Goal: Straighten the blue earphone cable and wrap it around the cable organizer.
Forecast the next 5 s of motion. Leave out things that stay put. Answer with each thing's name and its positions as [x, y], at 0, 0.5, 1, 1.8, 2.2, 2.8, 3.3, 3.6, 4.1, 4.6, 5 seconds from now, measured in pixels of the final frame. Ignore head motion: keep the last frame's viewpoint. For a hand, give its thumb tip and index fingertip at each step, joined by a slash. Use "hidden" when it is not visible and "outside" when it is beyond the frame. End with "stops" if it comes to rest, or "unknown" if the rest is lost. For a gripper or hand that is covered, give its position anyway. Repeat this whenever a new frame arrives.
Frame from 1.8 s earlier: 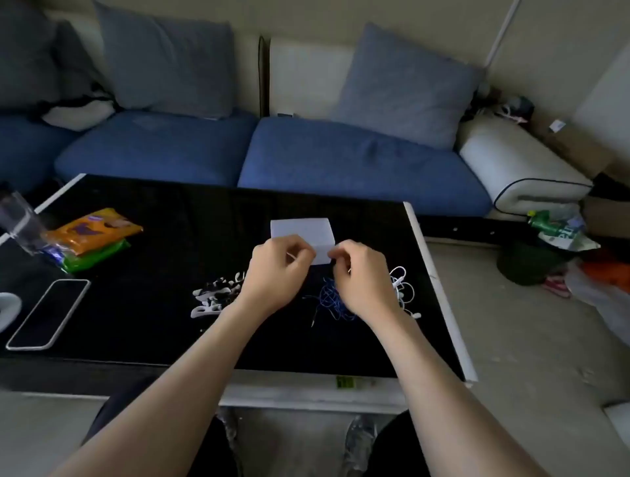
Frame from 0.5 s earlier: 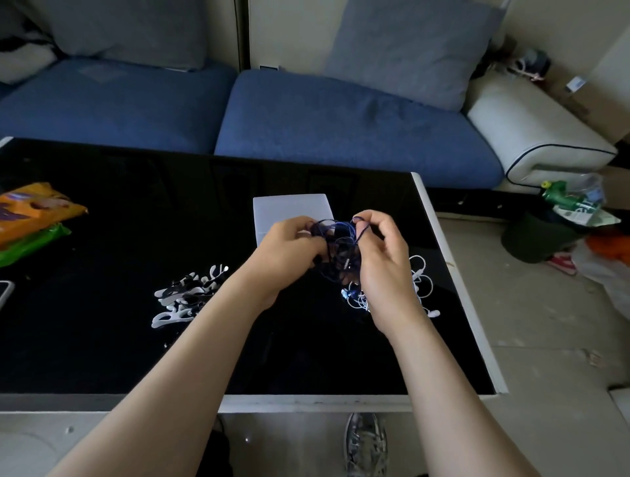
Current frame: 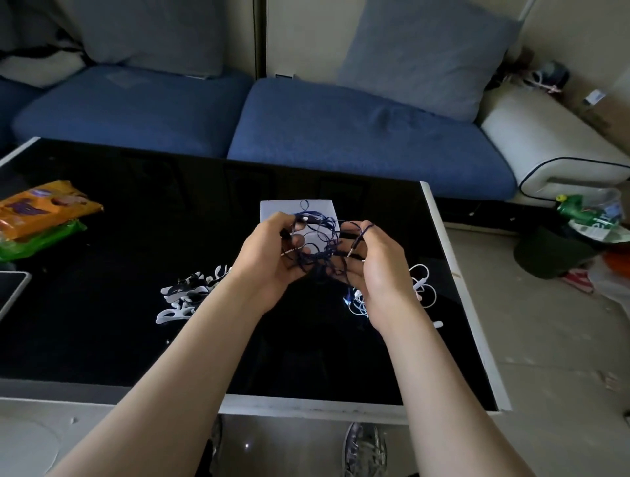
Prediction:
blue wired earphones: [319, 246] [303, 251] [306, 256] [303, 265] [283, 260] [286, 274] [293, 289] [321, 298] [304, 261] [304, 264] [300, 238]
left hand: [297, 223]/[301, 230] [276, 241]/[295, 243] [289, 235]/[314, 231] [259, 250]/[286, 231] [222, 244]/[235, 228] [236, 232]/[254, 224] [260, 258]/[275, 215] [320, 282]/[328, 278] [300, 236]/[307, 232] [304, 235]/[307, 226] [273, 218]/[286, 207]
right hand: [365, 226]/[338, 229] [358, 233]/[350, 245] [335, 258]/[316, 240] [335, 227]/[330, 232] [344, 259]/[329, 230] [327, 257]/[317, 265] [332, 242]/[317, 253] [339, 218]/[329, 244] [348, 242]/[336, 224] [329, 236]/[316, 224] [346, 226]/[332, 233]

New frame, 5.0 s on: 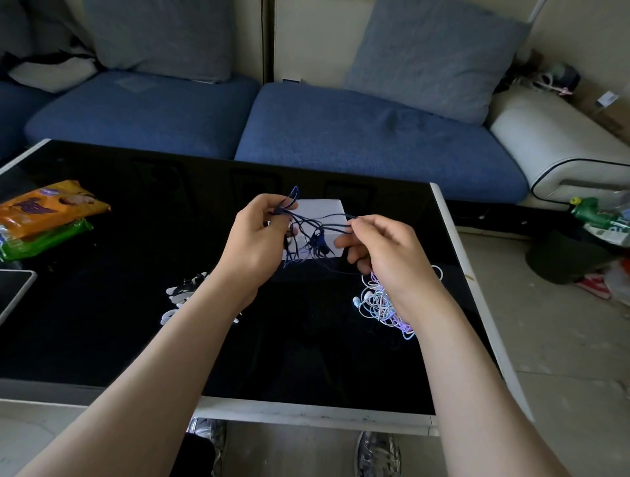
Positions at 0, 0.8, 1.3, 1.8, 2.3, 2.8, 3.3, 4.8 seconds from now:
blue wired earphones: [310, 236] [307, 242] [309, 266] [308, 264] [296, 267] [315, 282] [302, 273] [300, 289]
left hand: [282, 215]/[295, 204] [269, 217]/[289, 211] [297, 238]/[319, 220] [306, 233]/[326, 248] [273, 252]/[297, 242] [316, 226]/[323, 232] [290, 208]/[293, 217] [301, 214]/[302, 220]
right hand: [357, 223]/[343, 231] [351, 264]/[335, 286] [346, 252]/[342, 250] [331, 242]/[309, 244] [352, 224]/[343, 213] [353, 230]/[326, 225] [377, 214]/[376, 214] [371, 243]/[360, 228]

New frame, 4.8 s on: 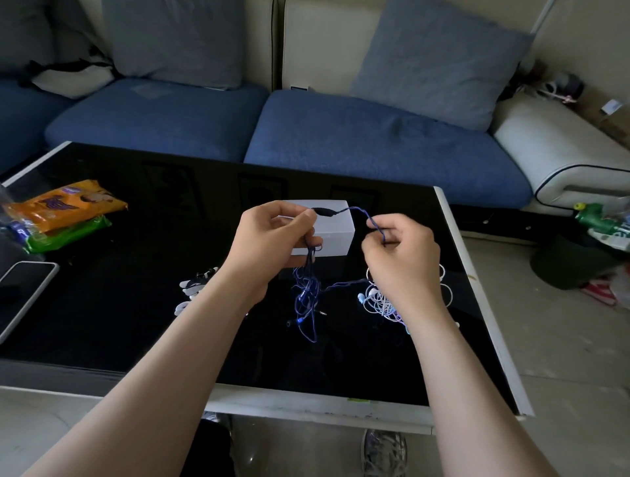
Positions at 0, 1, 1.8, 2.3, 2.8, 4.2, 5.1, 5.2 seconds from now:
blue wired earphones: [308, 280] [324, 271] [332, 258] [326, 250] [330, 254] [324, 259] stops
left hand: [311, 210]/[311, 216] [302, 214]/[295, 194] [323, 237]/[309, 192] [323, 223]/[298, 189] [314, 232]/[303, 182] [318, 235]/[327, 208] [337, 228]/[337, 225] [332, 225]/[333, 225]
right hand: [376, 238]/[366, 224] [329, 244]/[325, 252] [348, 250]/[345, 226] [338, 248]/[333, 242] [348, 232]/[330, 246] [360, 231]/[345, 221] [349, 232]/[347, 222] [361, 234]/[353, 224]

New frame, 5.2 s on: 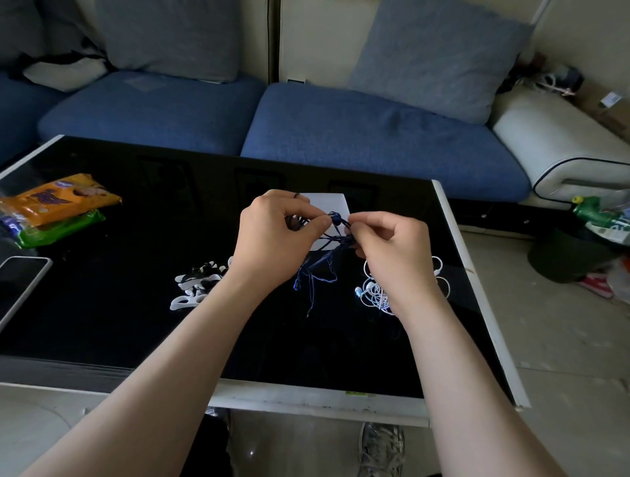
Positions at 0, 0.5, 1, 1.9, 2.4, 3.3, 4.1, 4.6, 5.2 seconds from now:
blue wired earphones: [321, 254] [320, 260] [307, 258] [308, 255] [303, 256] [306, 256] [306, 256] [337, 265] [355, 241]
left hand: [328, 216]/[329, 216] [317, 198]/[326, 210] [307, 195]/[330, 204] [298, 214]/[302, 196] [305, 216]/[313, 206] [268, 236]/[301, 237] [283, 206]/[292, 201] [290, 215]/[302, 216] [267, 190]/[288, 235]
right hand: [357, 226]/[349, 216] [357, 258]/[343, 219] [313, 238]/[314, 236] [341, 226]/[330, 233] [343, 239]/[337, 234] [364, 221]/[348, 226] [346, 234]/[354, 241] [391, 201]/[381, 222] [382, 236]/[389, 226]

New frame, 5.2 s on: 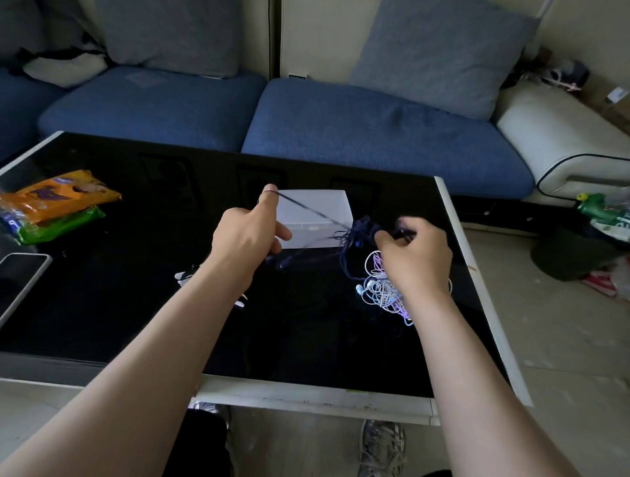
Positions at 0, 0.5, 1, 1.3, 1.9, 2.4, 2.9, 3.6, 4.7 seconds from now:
blue wired earphones: [356, 238] [351, 256] [346, 261] [343, 277] [332, 274] [318, 274] [308, 261] [322, 264] [347, 231]
left hand: [267, 186]/[288, 232] [248, 184]/[286, 221] [242, 186]/[280, 210] [265, 204]/[277, 224] [321, 296]/[335, 269] [343, 246]/[328, 231] [300, 172]/[277, 211] [276, 169]/[280, 210] [294, 210]/[282, 213]
right hand: [384, 233]/[391, 223] [435, 199]/[415, 210] [389, 207]/[413, 173] [390, 220]/[387, 199] [366, 198]/[352, 199] [347, 209]/[333, 207] [392, 229]/[383, 235] [324, 272]/[330, 279] [366, 230]/[358, 241]

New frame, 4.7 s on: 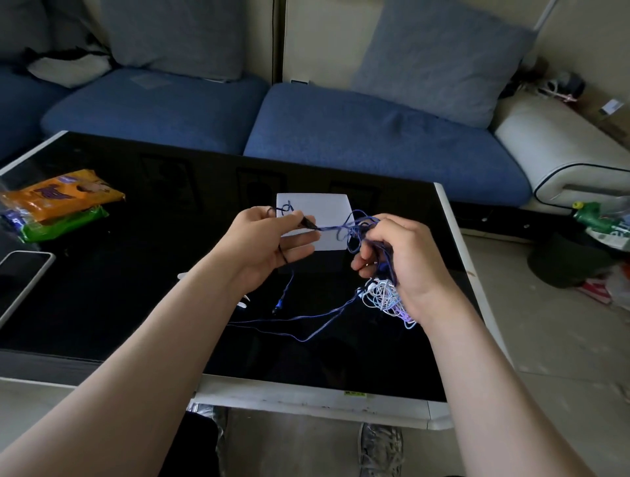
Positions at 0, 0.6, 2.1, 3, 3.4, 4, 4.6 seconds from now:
blue wired earphones: [350, 234] [324, 247] [321, 242] [318, 250] [319, 245] stops
left hand: [299, 213]/[287, 215] [259, 208]/[254, 198] [308, 213]/[310, 250] [307, 228]/[298, 254] [308, 229]/[300, 241] [315, 229]/[312, 237] [318, 229]/[317, 237]
right hand: [369, 234]/[361, 244] [360, 231]/[352, 246] [353, 247]/[341, 261] [334, 245]/[330, 245] [337, 240]/[334, 244] [335, 247]/[330, 245] [343, 227]/[331, 244]

